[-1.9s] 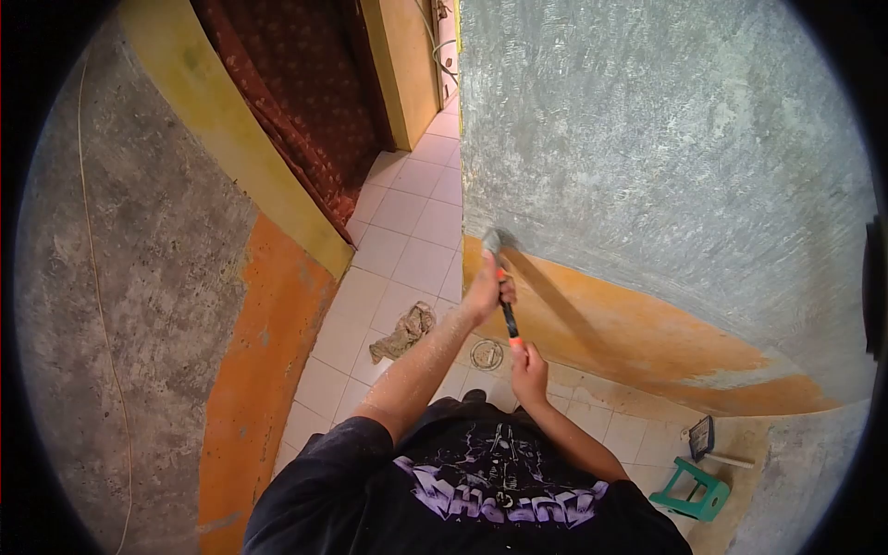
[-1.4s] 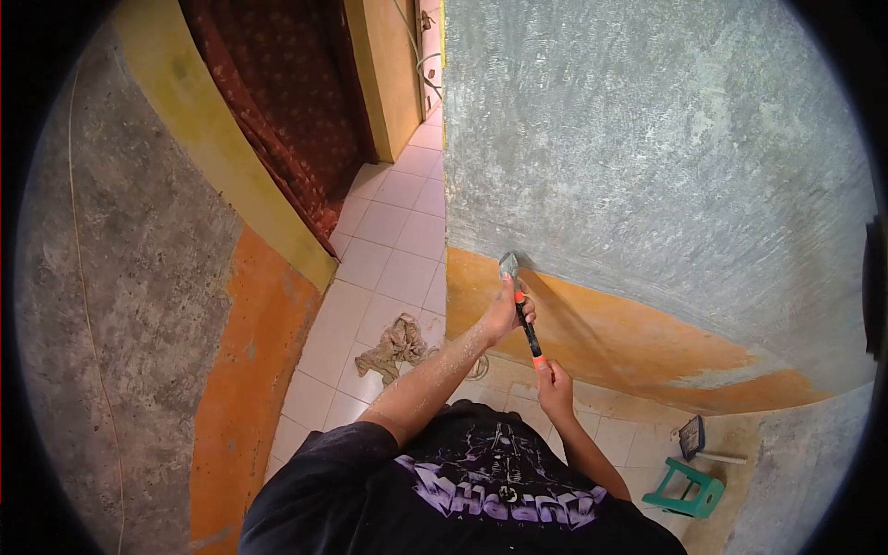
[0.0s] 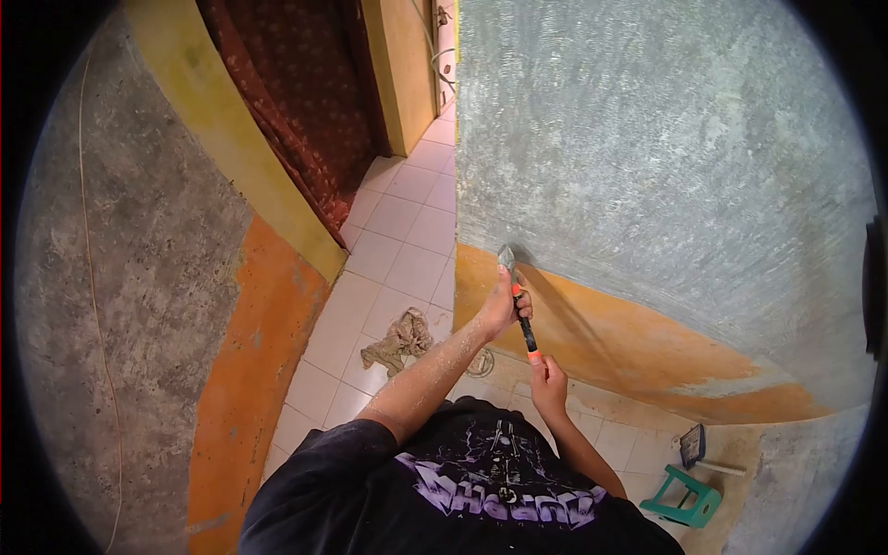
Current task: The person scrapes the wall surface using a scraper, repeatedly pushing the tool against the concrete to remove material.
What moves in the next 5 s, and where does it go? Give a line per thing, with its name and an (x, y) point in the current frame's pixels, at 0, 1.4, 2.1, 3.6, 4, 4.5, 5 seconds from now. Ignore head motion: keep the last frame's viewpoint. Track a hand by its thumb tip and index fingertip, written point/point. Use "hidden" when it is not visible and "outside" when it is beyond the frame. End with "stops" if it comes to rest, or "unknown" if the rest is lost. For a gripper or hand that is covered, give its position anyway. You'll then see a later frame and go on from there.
orange and black long-handled scraper: (523, 319) (489, 308) (487, 307) (654, 458) (718, 451) (753, 426) (759, 406)
left hand: (500, 264)/(522, 285) (465, 253)/(492, 271) (461, 251)/(488, 271) (671, 412)/(672, 429) (734, 410)/(734, 422) (763, 391)/(762, 402) (765, 377)/(765, 381)
right hand: (534, 357)/(535, 368) (502, 346)/(503, 354) (497, 346)/(499, 356) (645, 484)/(632, 490) (710, 478)/(699, 479) (749, 453)/(738, 454) (759, 427)/(748, 434)

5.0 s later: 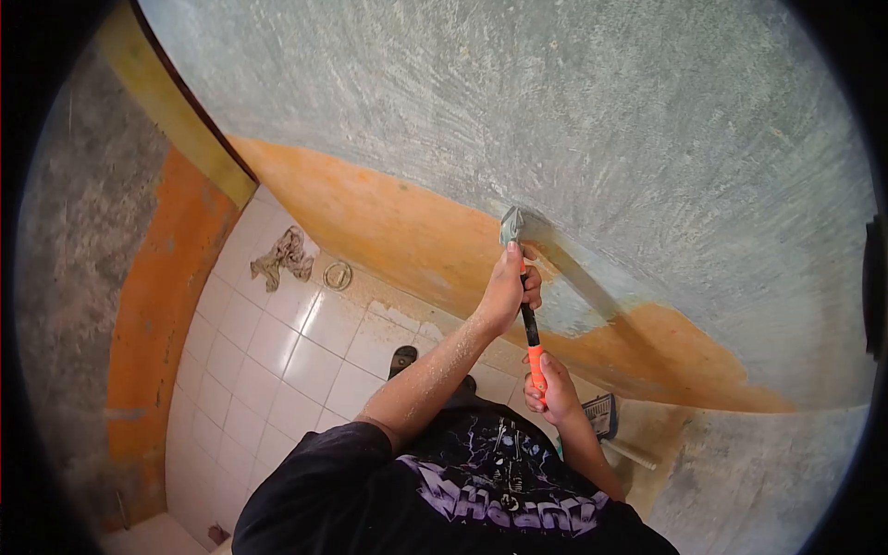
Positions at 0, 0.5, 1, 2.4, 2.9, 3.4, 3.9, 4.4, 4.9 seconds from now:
orange and black long-handled scraper: (527, 305) (532, 305) (521, 298) (527, 305) (497, 291) (439, 255) (516, 300) (524, 303) (515, 301)
left hand: (510, 241)/(532, 258) (513, 240)/(534, 259) (501, 232)/(526, 248) (504, 237)/(533, 252) (473, 221)/(501, 239) (406, 192)/(437, 204) (501, 230)/(527, 252) (508, 237)/(534, 257) (498, 234)/(522, 252)
right hand: (546, 354)/(525, 362) (554, 351)/(535, 361) (542, 343)/(524, 358) (546, 351)/(529, 362) (516, 337)/(502, 348) (467, 302)/(458, 314) (537, 351)/(517, 362) (546, 353)/(527, 365) (532, 350)/(515, 364)

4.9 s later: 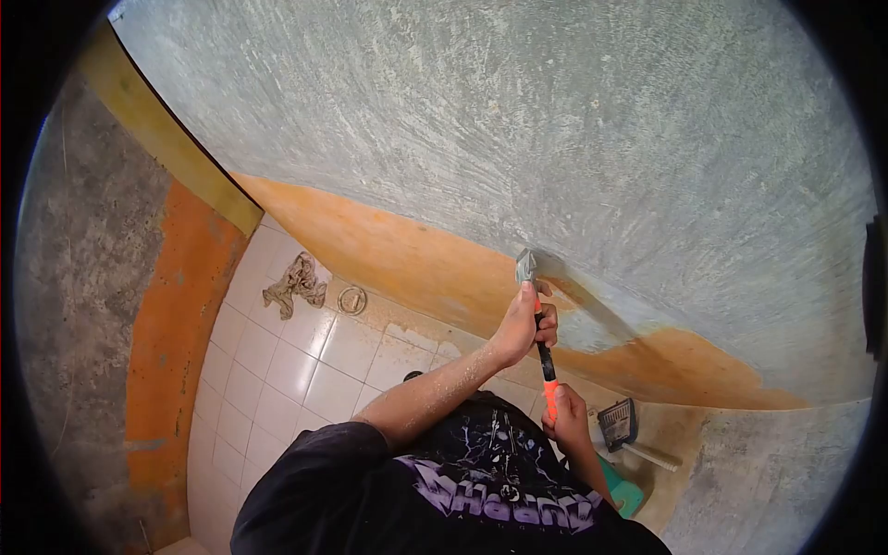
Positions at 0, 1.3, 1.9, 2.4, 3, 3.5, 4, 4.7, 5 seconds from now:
orange and black long-handled scraper: (542, 341) (472, 300) (410, 273) (387, 268) (379, 263) (336, 244) (298, 229) (285, 230) (280, 225)
left hand: (524, 279)/(548, 294) (429, 240)/(464, 248) (374, 219)/(407, 229) (353, 213)/(383, 224) (346, 209)/(373, 222) (305, 195)/(332, 206) (275, 189)/(296, 196) (266, 188)/(286, 197) (259, 185)/(280, 193)
right hand: (560, 385)/(543, 398) (502, 340)/(496, 354) (441, 312)/(438, 332) (414, 305)/(412, 324) (407, 299)/(405, 318) (361, 277)/(361, 297) (317, 258)/(318, 277) (298, 257)/(299, 274) (294, 250)/(297, 267)

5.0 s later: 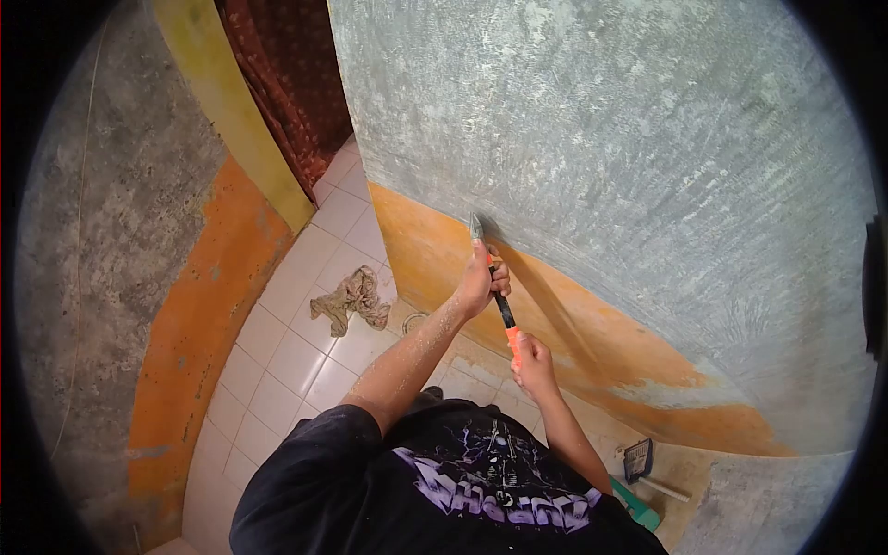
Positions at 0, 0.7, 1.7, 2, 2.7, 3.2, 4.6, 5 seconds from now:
orange and black long-handled scraper: (499, 297) (466, 282) (483, 294) (469, 289) (434, 264) (453, 280) (435, 274) (439, 280)
left hand: (474, 238)/(497, 255) (440, 224)/(462, 240) (465, 233)/(481, 253) (456, 228)/(471, 250) (416, 206)/(433, 227) (441, 220)/(457, 244) (424, 215)/(442, 236) (432, 221)/(448, 243)
right hand: (522, 332)/(511, 346) (486, 314)/(477, 328) (496, 333)/(488, 345) (480, 329)/(471, 340) (449, 303)/(442, 316) (467, 322)/(458, 334) (447, 317)/(440, 328) (448, 323)/(441, 334)

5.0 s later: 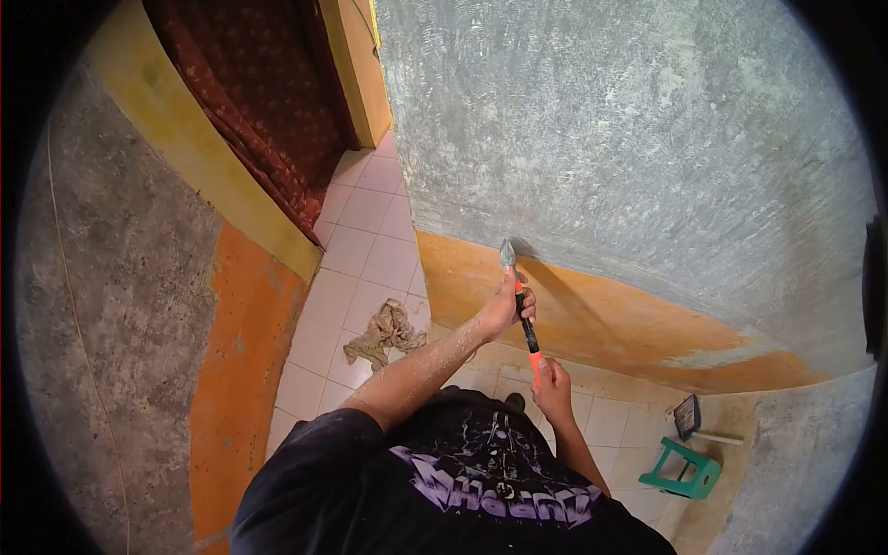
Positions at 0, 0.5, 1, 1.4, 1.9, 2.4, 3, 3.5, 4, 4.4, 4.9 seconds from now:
orange and black long-handled scraper: (526, 322) (535, 322) (531, 320) (519, 316) (504, 311) (484, 303) (447, 288) (538, 326) (538, 321) (521, 316) (500, 310)
left hand: (507, 265)/(526, 283) (514, 266)/(534, 284) (509, 265)/(529, 282) (497, 260)/(514, 276) (477, 255)/(499, 270) (454, 248)/(479, 261) (409, 235)/(436, 247) (521, 270)/(537, 288) (519, 270)/(536, 286) (499, 261)/(517, 276) (475, 255)/(495, 271)
right hand: (543, 360)/(536, 371) (553, 361)/(545, 372) (551, 357)/(545, 369) (539, 352)/(533, 362) (526, 346)/(521, 358) (506, 338)/(501, 354) (470, 321)/(469, 334) (550, 366)/(542, 371) (555, 358)/(546, 364) (537, 351)/(530, 359) (518, 348)/(511, 353)

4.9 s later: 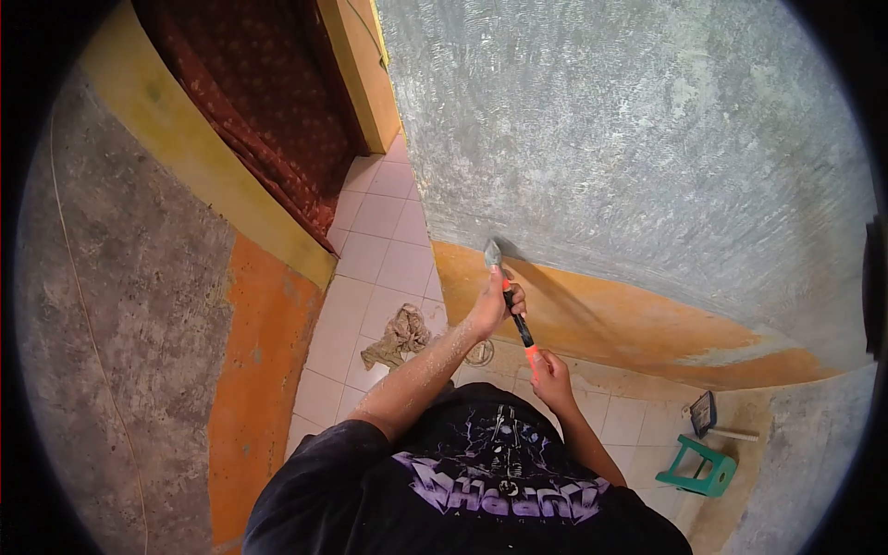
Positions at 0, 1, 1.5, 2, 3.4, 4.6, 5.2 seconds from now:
orange and black long-handled scraper: (518, 318) (527, 321) (528, 321) (506, 315) (483, 313) (481, 340) (574, 404)
left hand: (491, 264)/(512, 279) (505, 269)/(524, 284) (501, 268)/(522, 280) (479, 262)/(502, 275) (456, 253)/(477, 273) (468, 288)/(486, 306) (569, 350)/(584, 367)
right hand: (535, 354)/(529, 360) (543, 359)/(535, 365) (545, 354)/(538, 363) (524, 350)/(518, 358) (497, 350)/(490, 357) (488, 381)/(483, 389) (577, 436)/(569, 439)

